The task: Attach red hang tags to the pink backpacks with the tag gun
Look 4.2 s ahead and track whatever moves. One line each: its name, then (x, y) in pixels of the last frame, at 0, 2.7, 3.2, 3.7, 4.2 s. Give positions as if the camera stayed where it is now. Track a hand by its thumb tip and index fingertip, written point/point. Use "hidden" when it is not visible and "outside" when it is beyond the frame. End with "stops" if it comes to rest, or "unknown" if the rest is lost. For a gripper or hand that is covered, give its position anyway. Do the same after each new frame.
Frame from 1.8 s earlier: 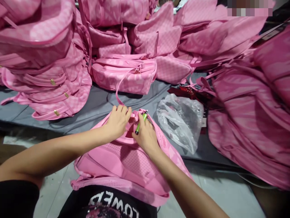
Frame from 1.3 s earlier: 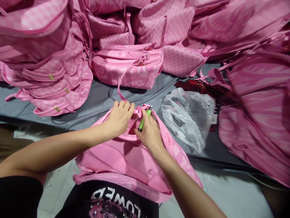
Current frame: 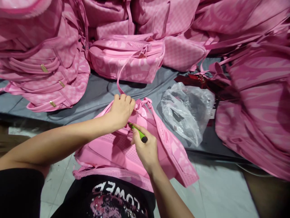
pink patterned backpack: (131, 148) (120, 136) (132, 153) stops
green marker pen: (138, 133) hidden (132, 134) (127, 134) (122, 129)
left hand: (127, 114)/(130, 102) (113, 121)/(127, 97) (107, 119)/(111, 96) stops

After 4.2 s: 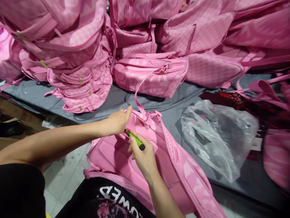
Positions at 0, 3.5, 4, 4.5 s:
pink patterned backpack: (145, 167) (120, 136) (124, 138) (136, 164)
left hand: (122, 126)/(130, 107) (127, 125)/(131, 111) (127, 126)/(131, 110) (137, 125)/(141, 112)

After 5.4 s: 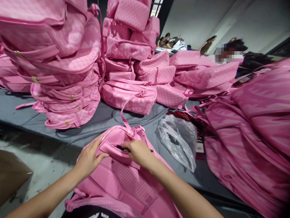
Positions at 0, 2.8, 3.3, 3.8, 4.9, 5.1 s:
pink patterned backpack: (127, 179) outside outside outside (274, 108) (274, 108)
pink patterned backpack: (129, 97) (129, 97) (135, 95) (161, 117) (125, 162) (122, 161)
green marker pen: hidden outside outside outside (180, 215) (168, 195)
left hand: (105, 152)/(104, 136) (140, 103)/(138, 95) (143, 112)/(142, 103) (156, 118)/(150, 110) (108, 136)/(103, 124) (105, 139)/(101, 131)
right hand: (127, 150)/(124, 152) outside unknown

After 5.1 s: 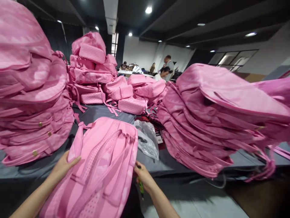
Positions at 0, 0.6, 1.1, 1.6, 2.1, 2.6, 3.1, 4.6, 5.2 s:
pink patterned backpack: (97, 170) (102, 171) (101, 168) (103, 164) (105, 158) (102, 157) (102, 154) (103, 156) (103, 160)
green marker pen: (141, 187) (135, 174) (146, 201) (149, 203) (129, 156) (137, 161) (133, 158) (132, 158) (129, 156)
left hand: (80, 156)/(76, 150) (80, 182)/(63, 175) (120, 154)/(123, 149) (119, 138)/(115, 134) (118, 152)/(119, 148) (120, 156)/(119, 152) (119, 153)/(118, 152) (119, 154)/(118, 151) (116, 155)/(117, 148)
right hand: (130, 163)/(130, 161) (115, 173)/(111, 173) (124, 183)/(124, 176) (127, 184)/(126, 177) (124, 148)/(124, 146) (130, 150)/(129, 158) (125, 150)/(125, 158) (124, 150)/(124, 157) (123, 155)/(124, 160)

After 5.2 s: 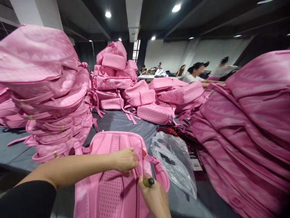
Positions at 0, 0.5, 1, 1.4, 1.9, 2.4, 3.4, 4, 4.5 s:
pink patterned backpack: (114, 179) outside outside outside outside outside (125, 213) (125, 209) (125, 210)
green marker pen: (148, 182) (167, 217) (133, 213) (134, 201) outside outside (139, 190) (136, 188) (135, 186)
left hand: (130, 175)/(131, 166) (130, 192)/(125, 187) (118, 187)/(114, 183) (126, 167)/(129, 149) (118, 180)/(131, 154) (125, 179)/(134, 154) (125, 170)/(131, 151) (124, 169)/(131, 152) (123, 168)/(131, 152)
right hand: (140, 178)/(141, 186) (139, 196)/(141, 177) (126, 190)/(123, 181) (127, 183)/(125, 177) outside (130, 204)/(130, 191) (130, 186)/(129, 183) (130, 185)/(126, 179) (127, 183)/(125, 178)

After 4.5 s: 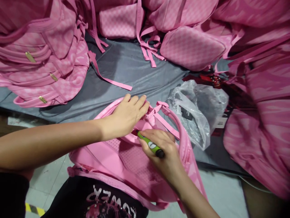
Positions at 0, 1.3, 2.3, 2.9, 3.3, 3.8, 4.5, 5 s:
pink patterned backpack: (134, 159) (137, 164) (146, 167) (146, 164) (150, 160) (153, 160) (148, 155) (148, 155)
green marker pen: (150, 144) (147, 146) (140, 150) (141, 145) (138, 149) (136, 142) (127, 137) (125, 134)
left hand: (134, 121)/(147, 103) (123, 124)/(141, 99) (117, 120)/(142, 99) (113, 118)/(137, 92) (112, 115)/(137, 93) (112, 117)/(138, 92) (111, 115)/(136, 94) (110, 113)/(135, 94)
right hand: (140, 140)/(137, 134) (139, 142)/(137, 137) (131, 147)/(127, 143) (134, 141)/(133, 134) (128, 147)/(124, 141) (127, 142)/(127, 132) (121, 134)/(119, 127) (117, 134)/(115, 125)

